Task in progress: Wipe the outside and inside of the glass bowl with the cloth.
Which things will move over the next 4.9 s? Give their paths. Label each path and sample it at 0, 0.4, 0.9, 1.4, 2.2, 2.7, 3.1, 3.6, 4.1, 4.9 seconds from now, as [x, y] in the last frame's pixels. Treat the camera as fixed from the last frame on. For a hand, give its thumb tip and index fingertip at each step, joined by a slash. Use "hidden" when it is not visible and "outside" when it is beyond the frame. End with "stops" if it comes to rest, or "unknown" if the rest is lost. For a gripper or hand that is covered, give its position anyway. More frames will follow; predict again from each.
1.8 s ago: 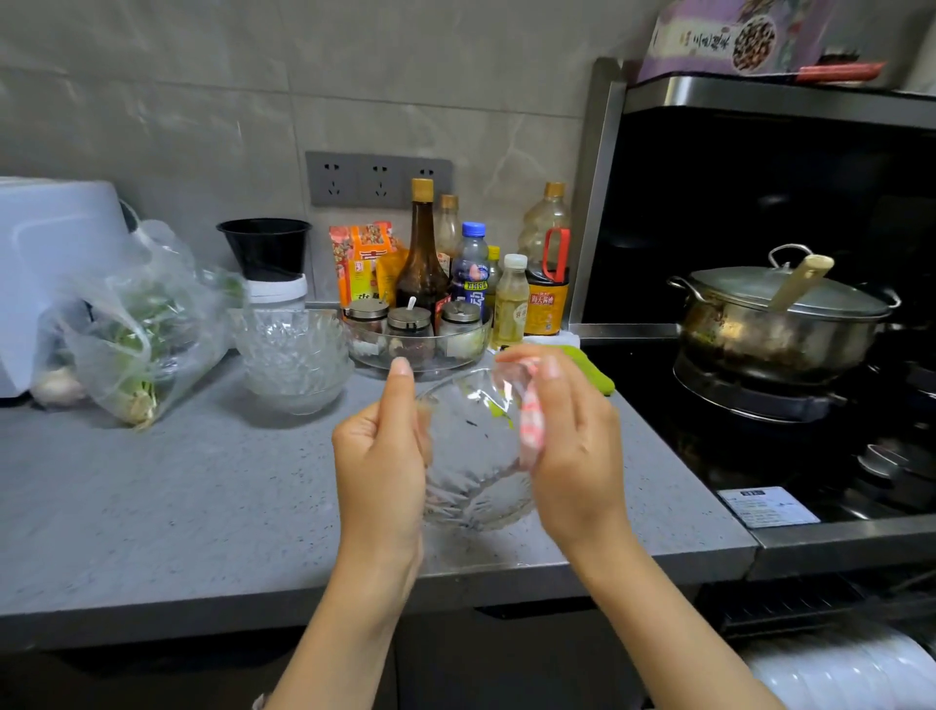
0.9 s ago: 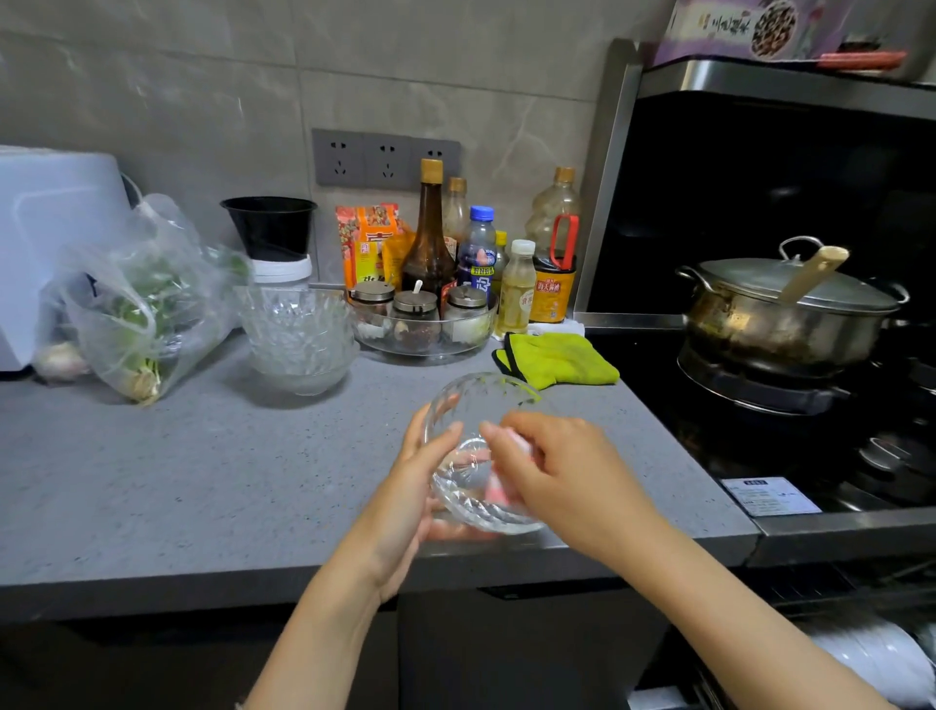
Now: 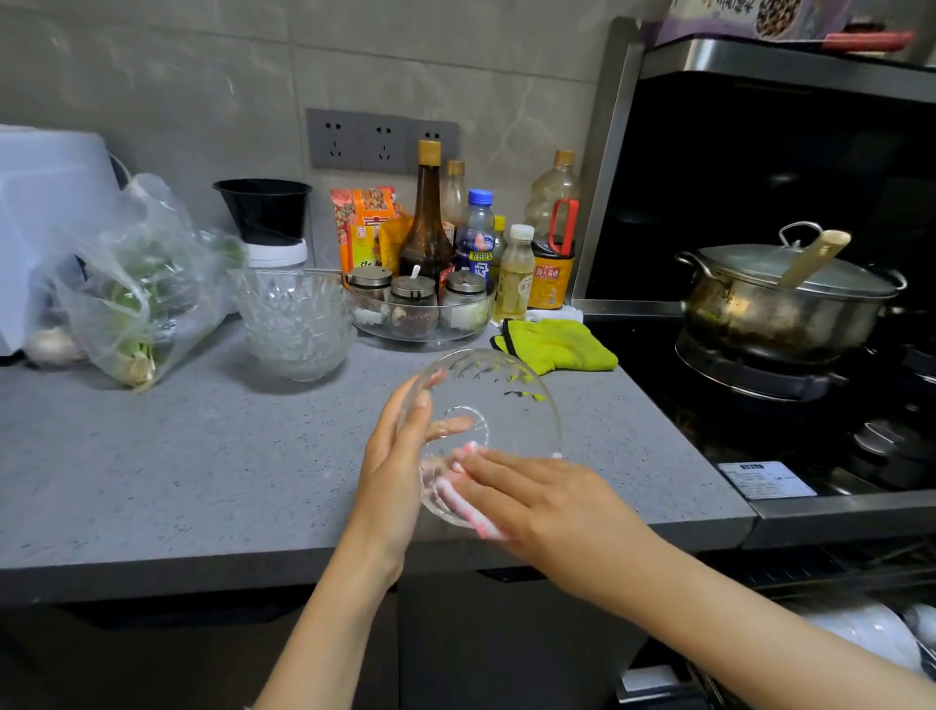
clear cut-glass bowl: [481, 436] [475, 425] [473, 409] [462, 407] [482, 415] [483, 412] [474, 419] [481, 403] [479, 462] [480, 447]
pink and white striped cloth: [468, 495] [468, 490] [465, 465] [446, 458] [473, 464] [464, 464] [461, 472] [457, 466] [512, 478] [483, 453]
left hand: [425, 393]/[449, 360] [415, 383]/[441, 355] [430, 370]/[442, 339] [433, 387]/[440, 352] [448, 371]/[453, 345] [455, 391]/[457, 353] [441, 379]/[448, 357] [478, 402]/[455, 361] [450, 390]/[476, 396] [436, 391]/[469, 389]
right hand: [482, 508]/[458, 475] [498, 497]/[452, 465] [491, 468]/[459, 442] [472, 471]/[442, 450] [488, 480]/[468, 448] [479, 471]/[462, 461] [483, 474]/[458, 459] [452, 473]/[447, 459] [548, 473]/[492, 435] [452, 530]/[487, 461]

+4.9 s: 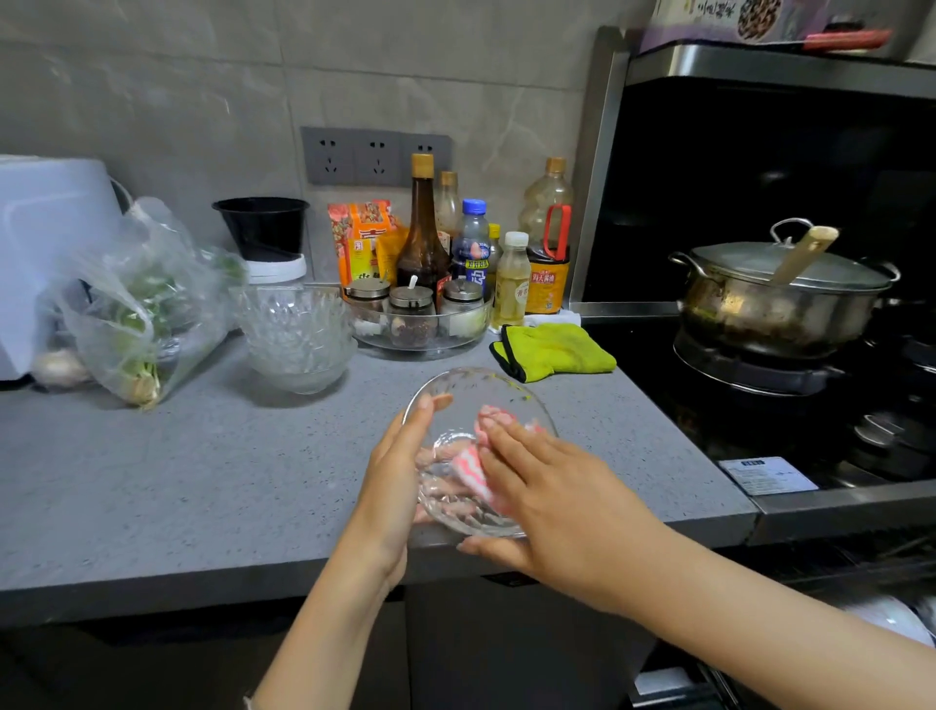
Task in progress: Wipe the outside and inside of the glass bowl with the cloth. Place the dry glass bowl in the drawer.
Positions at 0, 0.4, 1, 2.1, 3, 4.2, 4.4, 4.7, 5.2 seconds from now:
clear cut-glass bowl: [480, 452] [479, 439] [482, 426] [443, 385] [476, 380] [772, 494] [883, 556] outside outside
pink and white striped cloth: [483, 458] [470, 458] [453, 461] [556, 404] [487, 405] [618, 461] stops
left hand: [434, 399]/[467, 396] [427, 390]/[458, 381] [407, 388]/[451, 379] [388, 360]/[414, 349] [436, 355]/[463, 346] [762, 472]/[735, 468] [819, 526]/[824, 527] [846, 620]/[843, 622] outside/[773, 642]
right hand: [454, 535]/[488, 466] [466, 544]/[480, 469] [461, 501]/[455, 487] [569, 364]/[528, 373] [514, 423]/[496, 369] [813, 501]/[734, 467] outside/[862, 546] outside [905, 687]/[876, 681]

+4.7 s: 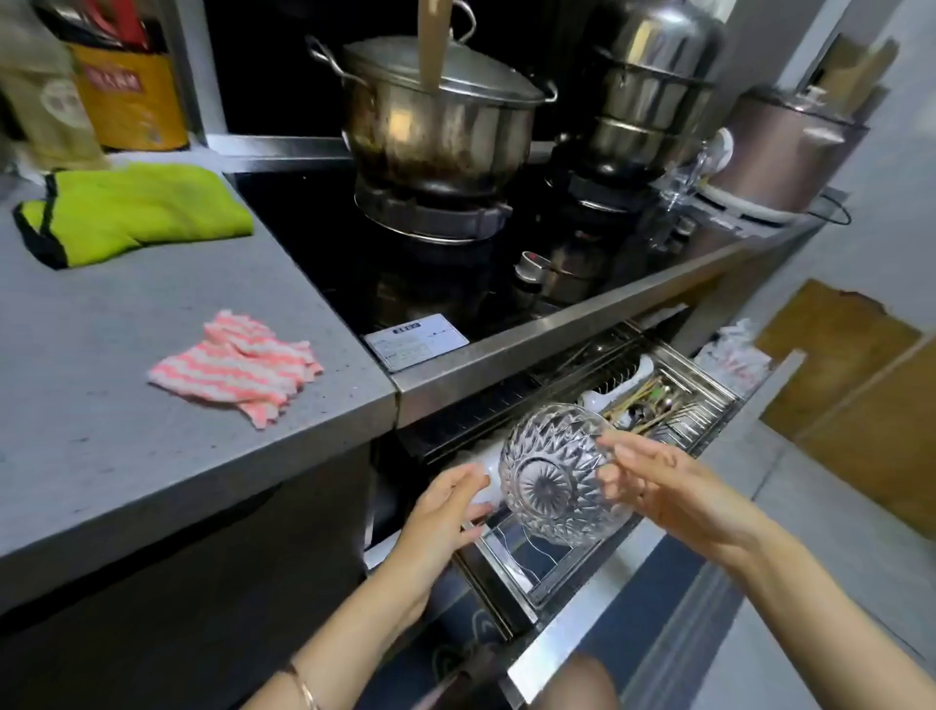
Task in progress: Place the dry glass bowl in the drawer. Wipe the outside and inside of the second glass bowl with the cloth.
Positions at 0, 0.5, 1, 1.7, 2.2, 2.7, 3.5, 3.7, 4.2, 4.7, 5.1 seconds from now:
clear cut-glass bowl: [565, 474] [546, 514] [522, 542] [516, 550] [505, 544] [505, 544] [505, 544] [505, 544] hidden hidden hidden
pink and white striped cloth: [237, 367] [237, 367] [237, 367] [237, 367] [237, 367] [237, 367] [216, 345] [52, 348] outside outside outside
left hand: [492, 471]/[496, 468] [530, 561]/[467, 485] [531, 574]/[474, 489] [529, 577]/[474, 491] [527, 563]/[479, 490] [428, 437]/[439, 389] [86, 385]/[66, 287] outside outside unknown
right hand: [626, 470]/[583, 444] [551, 487]/[535, 489] [521, 515]/[510, 527] [500, 526]/[502, 536] [524, 485]/[523, 495] [452, 371]/[430, 359] [163, 324]/[158, 334] outside unknown

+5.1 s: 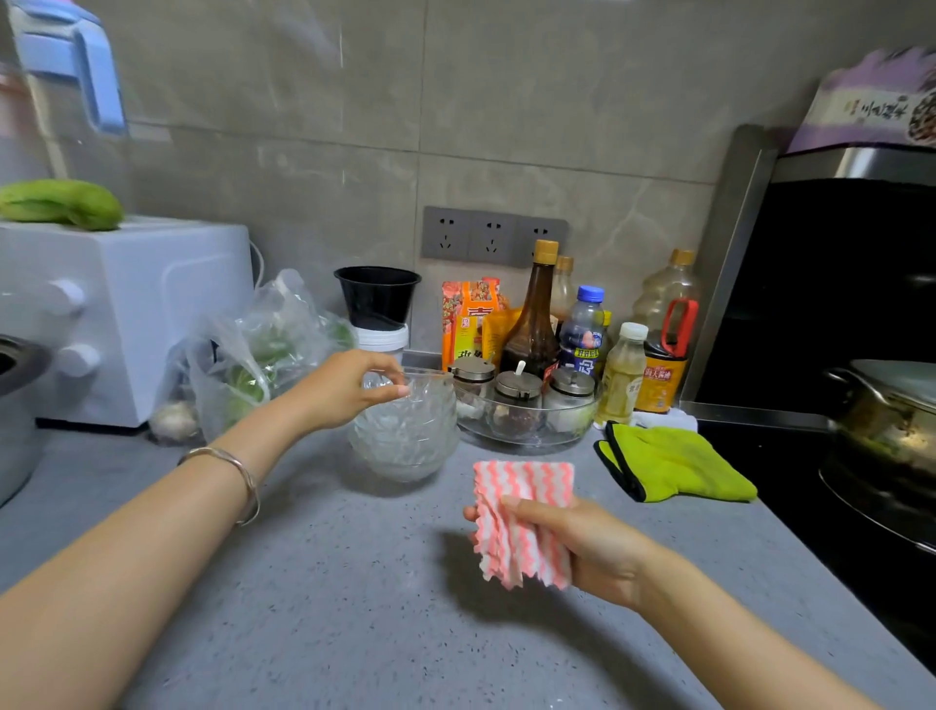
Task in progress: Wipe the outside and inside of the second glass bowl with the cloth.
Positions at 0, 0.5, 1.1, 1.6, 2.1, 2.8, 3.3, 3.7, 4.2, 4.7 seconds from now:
pink and white striped cloth: [522, 521] [633, 487] [801, 544] [771, 531] [749, 584] [779, 577] [764, 577] [791, 582] [777, 592] [676, 574]
clear cut-glass bowl: [402, 407] [508, 349] [769, 568] [792, 610] [765, 627] [752, 648] [749, 628] [732, 627] [779, 660] [697, 609]
left hand: [412, 390]/[407, 389] [521, 339]/[513, 353] [769, 497]/[759, 544] [744, 498]/[799, 586] [736, 506]/[783, 629] [718, 504]/[697, 645] [656, 500]/[691, 643] [673, 509]/[649, 623] [786, 506]/[778, 620] [644, 483]/[703, 613]
right hand: [500, 509]/[474, 506] [643, 442]/[590, 451] [888, 535]/[821, 455] [831, 565]/[761, 482] [820, 524]/[728, 497] [843, 521]/[777, 602] [852, 560]/[771, 484] [819, 514]/[771, 561] [827, 529]/[817, 656] [769, 562]/[704, 475]

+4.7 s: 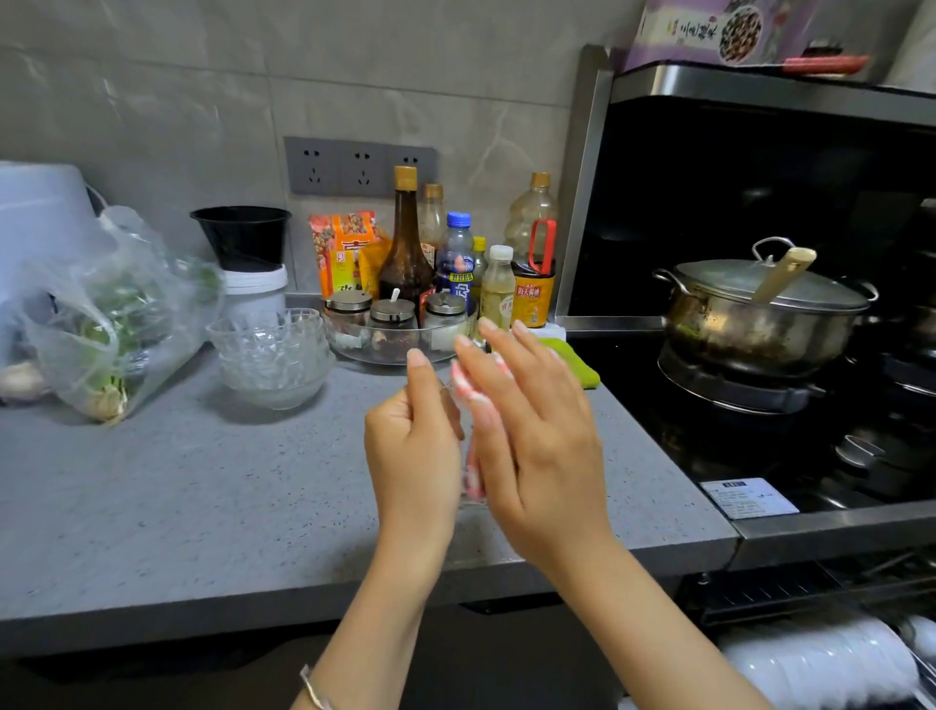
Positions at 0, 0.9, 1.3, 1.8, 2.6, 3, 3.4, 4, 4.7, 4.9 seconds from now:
pink and white striped cloth: [469, 425] [544, 429] [522, 411] [497, 411] [554, 416] [530, 397] [488, 420] [561, 410] [520, 407] [471, 405]
clear cut-glass bowl: [468, 439] [474, 464] [479, 445] [475, 427] [479, 441] [486, 434] [478, 427] [492, 441] [483, 442] [456, 422]
left hand: [419, 348]/[464, 438] [431, 366]/[416, 446] [487, 336]/[448, 421] [427, 337]/[440, 427] [413, 337]/[434, 434] [481, 317]/[444, 420] [443, 346]/[462, 444] [432, 343]/[424, 435] [453, 328]/[422, 428] [414, 336]/[440, 425]
right hand: [489, 385]/[464, 336] [533, 365]/[528, 458] [519, 351]/[522, 433] [512, 356]/[481, 315] [549, 346]/[532, 436] [540, 331]/[514, 413] [508, 372]/[476, 331] [549, 341]/[529, 416] [530, 335]/[491, 408] [479, 376]/[458, 325]

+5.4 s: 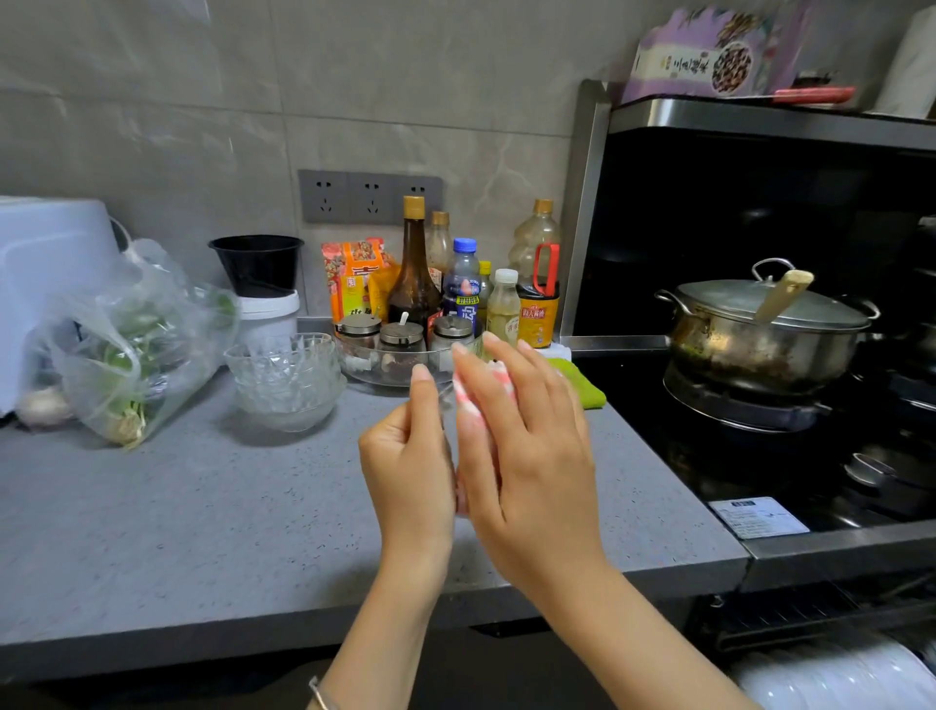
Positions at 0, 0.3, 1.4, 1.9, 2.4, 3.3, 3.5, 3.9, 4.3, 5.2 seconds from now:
pink and white striped cloth: [469, 403] [556, 425] [479, 442] [563, 443] [523, 501] [475, 535] [469, 513] [472, 519] [464, 531] [461, 536]
clear cut-glass bowl: [456, 439] [476, 439] [473, 463] [497, 465] [481, 474] [465, 489] [465, 468] [466, 474] [464, 485] [472, 482]
left hand: [421, 366]/[445, 451] [398, 371]/[429, 409] [438, 373]/[466, 463] [428, 376]/[470, 419] [481, 471]/[466, 422] [407, 437]/[429, 416] [457, 466]/[437, 425] [443, 478]/[450, 434] [448, 480]/[439, 436] [435, 460]/[444, 429]
right hand: [475, 401]/[459, 348] [548, 355]/[513, 399] [492, 392]/[464, 360] [570, 368]/[542, 462] [513, 438]/[503, 518] [482, 590]/[440, 541] [433, 540]/[421, 513] [456, 564]/[427, 521] [454, 571]/[432, 525] [442, 563]/[428, 522]

